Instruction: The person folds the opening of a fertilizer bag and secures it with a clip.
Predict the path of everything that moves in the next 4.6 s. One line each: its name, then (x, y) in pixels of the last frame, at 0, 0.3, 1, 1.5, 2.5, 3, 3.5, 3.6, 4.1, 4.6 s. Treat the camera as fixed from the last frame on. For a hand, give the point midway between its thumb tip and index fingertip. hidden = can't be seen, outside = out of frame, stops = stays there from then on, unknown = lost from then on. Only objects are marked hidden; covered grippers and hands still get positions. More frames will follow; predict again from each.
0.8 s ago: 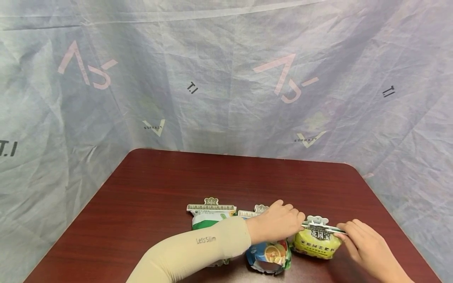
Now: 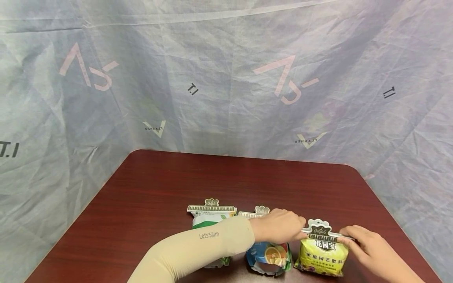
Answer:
right hand: (340, 241) (340, 242) (333, 237) (329, 235) (332, 233) (333, 233) (336, 233) (335, 232) (332, 232) (328, 228)

